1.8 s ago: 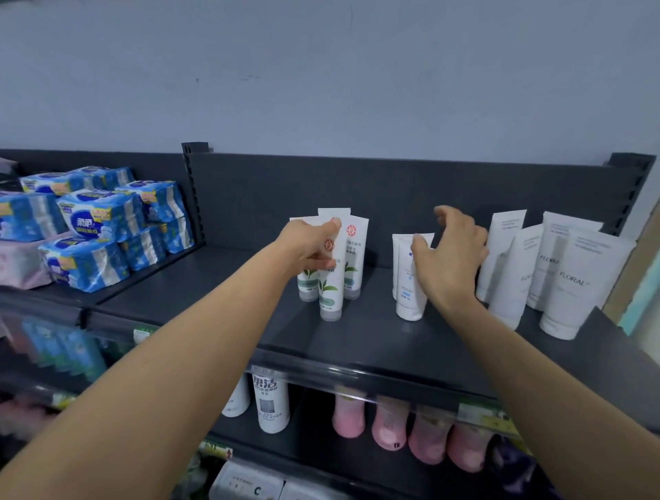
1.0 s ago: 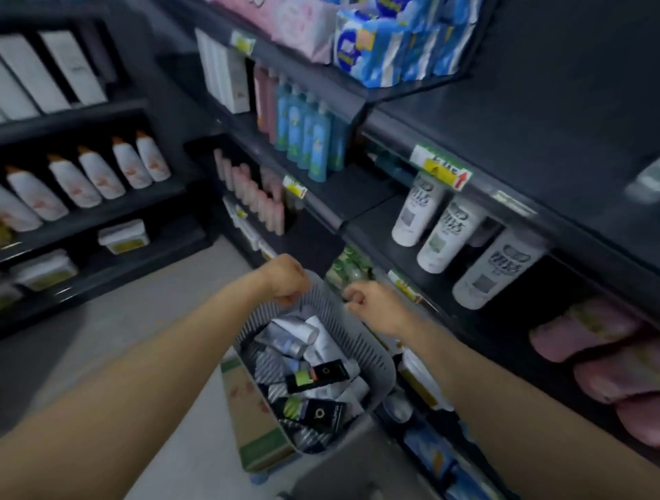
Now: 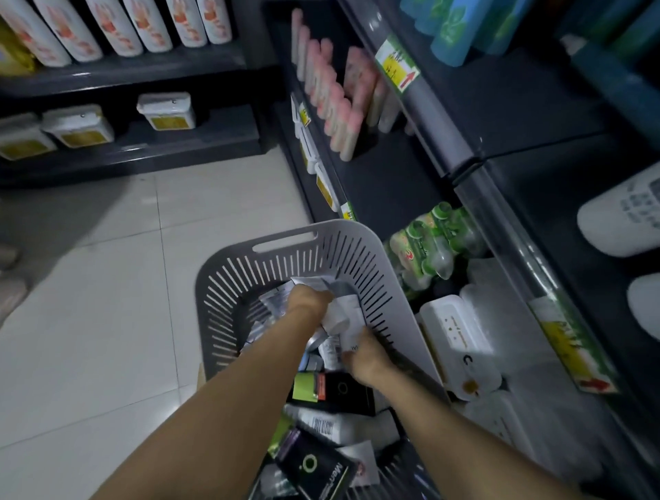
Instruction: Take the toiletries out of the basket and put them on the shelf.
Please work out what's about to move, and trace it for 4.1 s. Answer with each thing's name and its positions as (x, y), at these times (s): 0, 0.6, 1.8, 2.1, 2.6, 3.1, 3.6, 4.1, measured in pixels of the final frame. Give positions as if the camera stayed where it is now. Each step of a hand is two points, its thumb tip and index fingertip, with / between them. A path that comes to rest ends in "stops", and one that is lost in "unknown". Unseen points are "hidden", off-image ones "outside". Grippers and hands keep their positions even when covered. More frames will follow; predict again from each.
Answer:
small cream-white tube: (328, 309) (325, 283) (293, 274) (286, 276) (284, 181) hidden hidden hidden
large white FLORAL tube: (351, 320) (350, 318) (355, 307) (359, 300) (358, 264) hidden hidden hidden
left hand: (330, 294)/(323, 302) (329, 295)/(314, 290) (293, 282)/(287, 262) (286, 285)/(280, 263) (290, 198)/(276, 153) unknown
right hand: (345, 352)/(358, 330) (340, 350)/(364, 329) (343, 322)/(336, 305) (348, 319)/(341, 300) (377, 248)/(364, 193) unknown

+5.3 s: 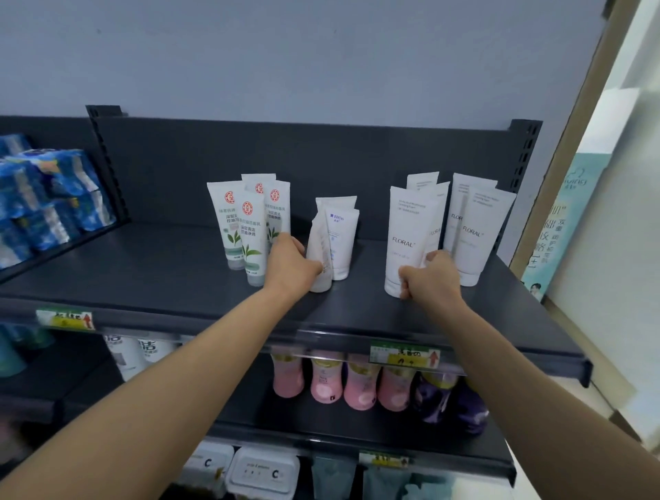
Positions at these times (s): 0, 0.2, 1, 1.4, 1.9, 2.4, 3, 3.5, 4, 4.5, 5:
Nivea Men tube: outside outside outside outside outside outside outside outside outside outside (39, 279)
white tube with green leaf print: hidden hidden outside outside outside outside outside outside outside outside (112, 203)
left hand: (315, 264)/(303, 253) (302, 261)/(294, 255) outside outside outside outside outside outside outside outside (27, 247)/(13, 239)
right hand: (406, 270)/(422, 260) (393, 249)/(408, 238) outside outside outside outside outside outside outside outside (106, 211)/(144, 191)

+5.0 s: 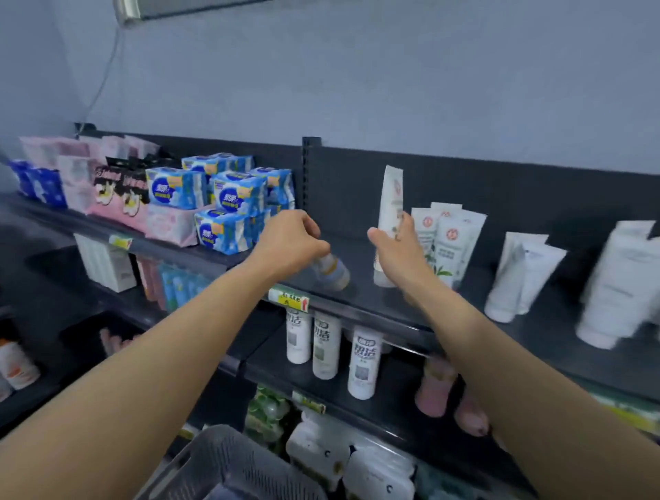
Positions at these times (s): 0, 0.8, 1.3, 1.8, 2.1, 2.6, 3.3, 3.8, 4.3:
Nivea Men tube: (329, 269) (392, 259) (354, 253) (347, 239) (354, 236) stops
white tube with green leaf print: (390, 222) (449, 225) (404, 255) (398, 248) stops
left hand: (325, 245)/(318, 239) (373, 234)/(387, 229) (333, 230)/(354, 226) (337, 222)/(353, 204) (341, 220)/(357, 209) (322, 219)/(329, 205) (200, 490)/(207, 486) outside outside
right hand: (373, 226)/(389, 213) (430, 237)/(443, 226) (384, 263)/(406, 250) (385, 253)/(407, 243) (391, 255)/(411, 241) (335, 262)/(337, 253) (259, 475)/(260, 475) outside outside

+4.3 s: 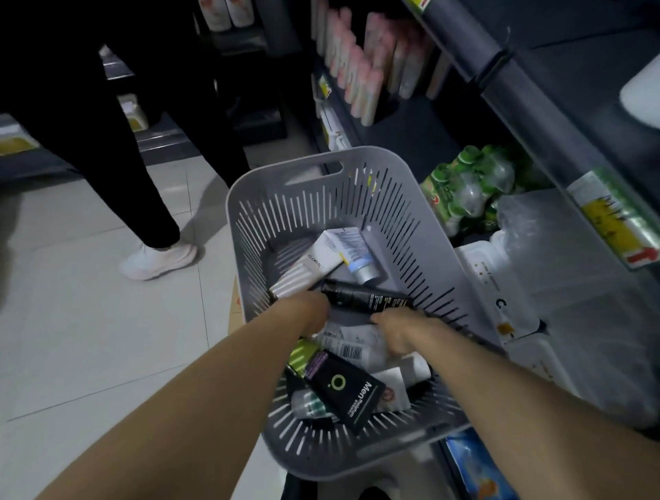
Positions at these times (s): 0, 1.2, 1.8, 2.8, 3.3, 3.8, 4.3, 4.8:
large white FLORAL tube: (349, 352) outside hidden hidden hidden hidden hidden hidden
white tube with blue logo: (365, 336) outside hidden hidden hidden hidden hidden hidden
left hand: (309, 315)/(319, 311) (373, 23)/outside unknown
right hand: (389, 349)/(371, 326) outside unknown

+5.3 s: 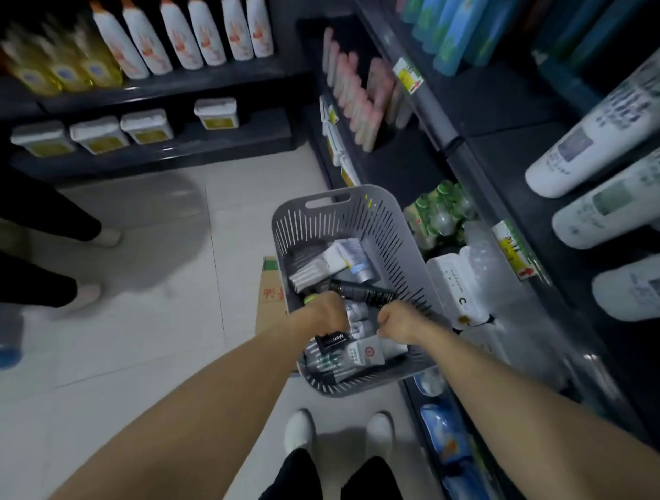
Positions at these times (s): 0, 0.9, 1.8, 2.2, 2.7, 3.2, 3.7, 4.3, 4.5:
cream tube with aloe print: (359, 354) (363, 343) (379, 95) hidden hidden hidden hidden hidden hidden
large white FLORAL tube: (390, 348) (363, 362) (458, 125) hidden hidden hidden hidden hidden hidden
left hand: (341, 320)/(336, 329) (353, 337)/(355, 330) (376, 88)/(373, 62) unknown
right hand: (380, 328)/(381, 330) (397, 357)/(389, 338) (456, 137)/(480, 140) unknown

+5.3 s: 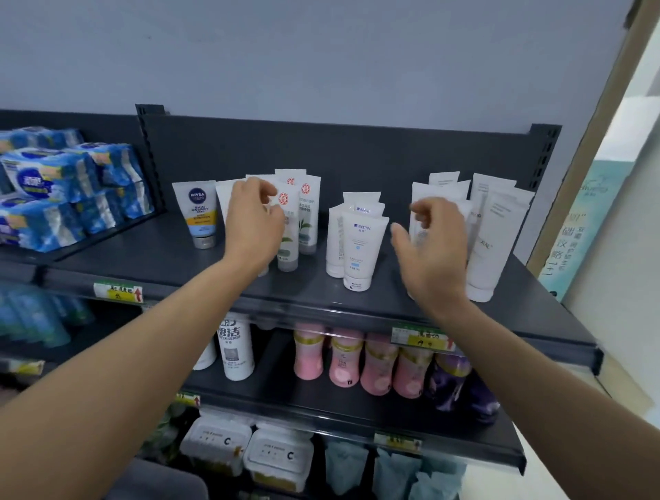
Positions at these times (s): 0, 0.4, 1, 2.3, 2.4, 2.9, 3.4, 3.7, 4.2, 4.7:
large white FLORAL tube: outside outside outside outside outside outside outside outside (181, 176) (215, 207)
white tube with green leaf print: outside outside outside outside outside outside outside outside (254, 170) (291, 234)
left hand: (270, 203)/(273, 190) (164, 282)/(173, 273) outside outside outside outside outside outside (200, 212)/(182, 183) (236, 238)/(215, 208)
right hand: (397, 225)/(412, 210) (213, 308)/(208, 292) (90, 486)/(94, 478) outside outside outside (13, 405)/(28, 380) outside/(24, 270) (247, 197)/(268, 180) (282, 257)/(292, 232)

